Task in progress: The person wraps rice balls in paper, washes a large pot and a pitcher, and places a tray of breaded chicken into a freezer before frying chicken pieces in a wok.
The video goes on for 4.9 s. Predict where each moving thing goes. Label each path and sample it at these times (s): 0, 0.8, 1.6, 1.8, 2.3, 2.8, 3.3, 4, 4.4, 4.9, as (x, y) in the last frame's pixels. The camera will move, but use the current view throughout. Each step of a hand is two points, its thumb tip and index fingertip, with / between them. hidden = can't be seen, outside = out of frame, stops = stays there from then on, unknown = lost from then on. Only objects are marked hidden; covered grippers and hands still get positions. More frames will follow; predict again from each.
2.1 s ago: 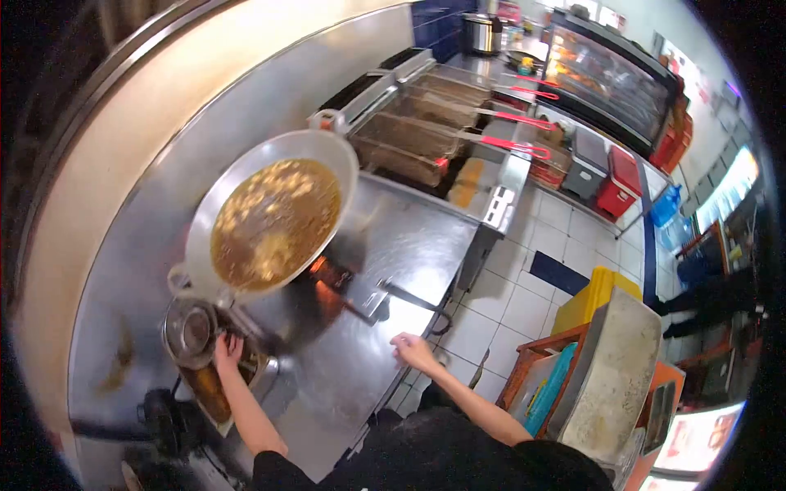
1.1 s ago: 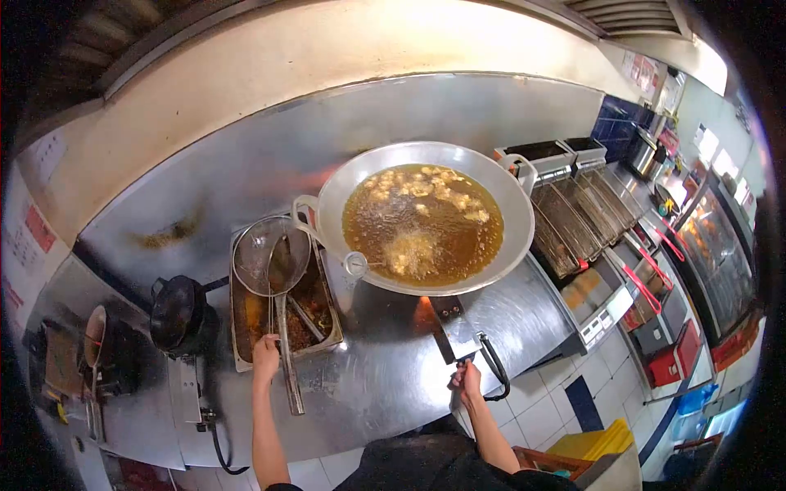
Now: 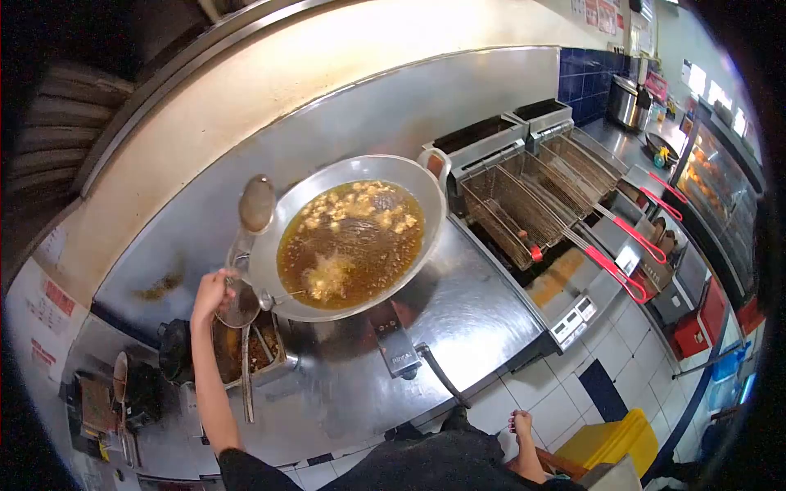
small fine-mesh skimmer with wire handle: (254, 214) (320, 201) (319, 242) (307, 244) (330, 243) (302, 264) (226, 272) (205, 329) (202, 344) (214, 362)
large wire strainer with thick steel handle: (238, 306) (238, 306) (238, 306) (238, 306) (238, 306) (238, 306) (238, 306) (238, 306) (235, 308) (204, 288)
left hand: (223, 270)/(234, 276) (287, 235)/(293, 243) (276, 301)/(283, 311) (266, 311)/(275, 317) (283, 332)/(295, 335) (274, 360)/(279, 355) (234, 382)/(241, 370) (216, 385)/(222, 382) (232, 412)/(239, 408) (256, 427)/(263, 419)
right hand: (515, 414)/(511, 416) (520, 433)/(517, 436) (509, 433)/(508, 436) (521, 417)/(517, 422) (521, 419)/(517, 420) (505, 416)/(502, 418) (426, 419)/(431, 425) (238, 389)/(237, 399) (262, 403)/(273, 413) (258, 406)/(271, 415)

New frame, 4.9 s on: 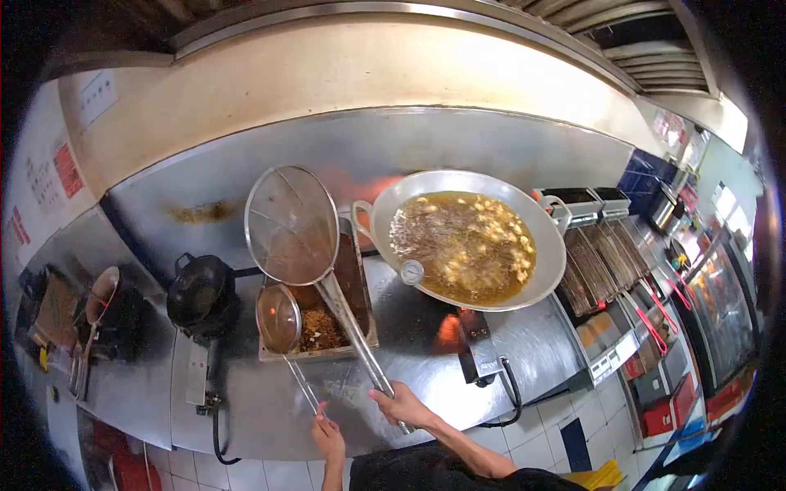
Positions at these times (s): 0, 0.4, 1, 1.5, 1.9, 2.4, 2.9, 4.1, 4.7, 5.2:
small fine-mesh skimmer with wire handle: (281, 325) (294, 322) (383, 175) (420, 199) (466, 204) (456, 193) (474, 200) (527, 206) (446, 207) (452, 224)
large wire strainer with thick steel handle: (295, 233) (409, 150) (538, 190) (535, 241) (507, 239) (514, 240) (514, 237) (516, 236) (511, 225) (515, 249)
left hand: (319, 415)/(326, 407) (319, 408)/(326, 401) (343, 280)/(345, 278) (394, 231)/(387, 237) (440, 236)/(433, 235) (436, 217)/(427, 224) (456, 226)/(453, 237) (486, 220)/(485, 213) (409, 227)/(403, 228) (412, 245)/(408, 251)
right hand: (372, 391)/(384, 404) (470, 358)/(468, 380) (589, 316)/(594, 326) (600, 334)/(583, 340) (576, 316)/(557, 320) (598, 307)/(590, 308) (589, 307)/(577, 311) (586, 312)/(579, 314) (598, 310)/(587, 318) (621, 330)/(604, 344)

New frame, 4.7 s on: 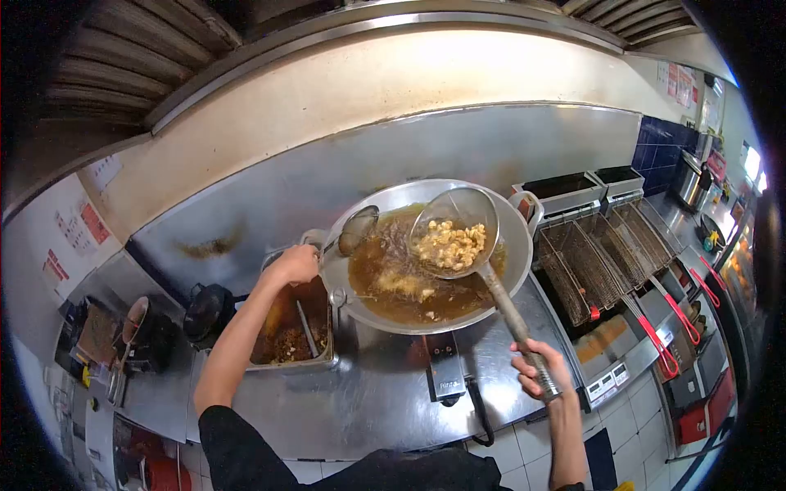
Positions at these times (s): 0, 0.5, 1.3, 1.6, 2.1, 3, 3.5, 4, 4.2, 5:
small fine-mesh skimmer with wire handle: (355, 232) (356, 249) (368, 228) (375, 239) (374, 226) (407, 205) (420, 209) (415, 204) (387, 220) (417, 209)
large wire strainer with thick steel handle: (456, 236) (441, 265) (421, 268) (426, 262) (432, 263) (465, 250) (477, 248) (465, 249) (454, 251) (452, 250)
left hand: (312, 258)/(316, 258) (309, 275)/(315, 279) (315, 276)/(323, 268) (322, 278)/(328, 270) (342, 255)/(341, 260) (374, 239)/(373, 234) (382, 235)/(386, 230) (366, 242)/(371, 237) (346, 257)/(350, 252) (376, 243)/(381, 237)
right hand: (532, 340)/(515, 350) (541, 376)/(518, 390) (469, 366)/(447, 375) (467, 359)/(446, 367) (505, 348)/(488, 354) (540, 332)/(525, 337) (508, 359)/(490, 364) (504, 360)/(486, 366) (493, 355)/(477, 363) (525, 341)/(512, 344)

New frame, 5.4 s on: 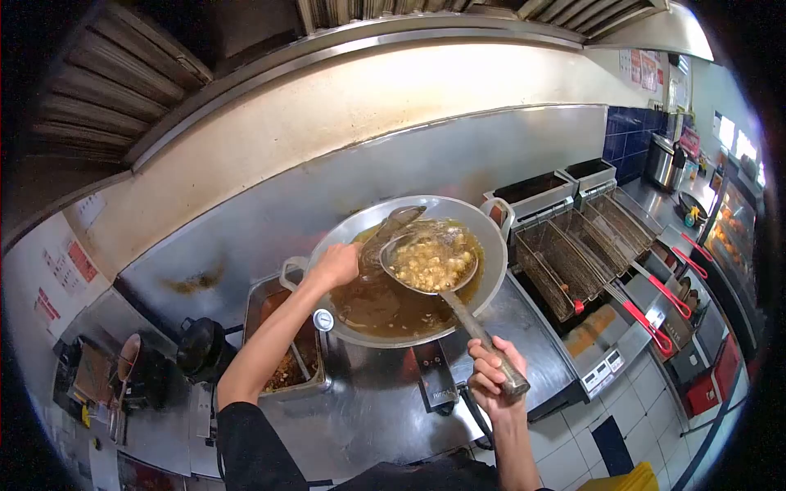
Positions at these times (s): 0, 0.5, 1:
small fine-mesh skimmer with wire handle: (397, 223) (409, 221) (344, 237)
left hand: (352, 258)/(359, 251) (368, 261)/(373, 253) (314, 272)/(317, 264)
right hand: (499, 337)/(485, 343) (486, 352)/(470, 359) (486, 358)/(470, 362)

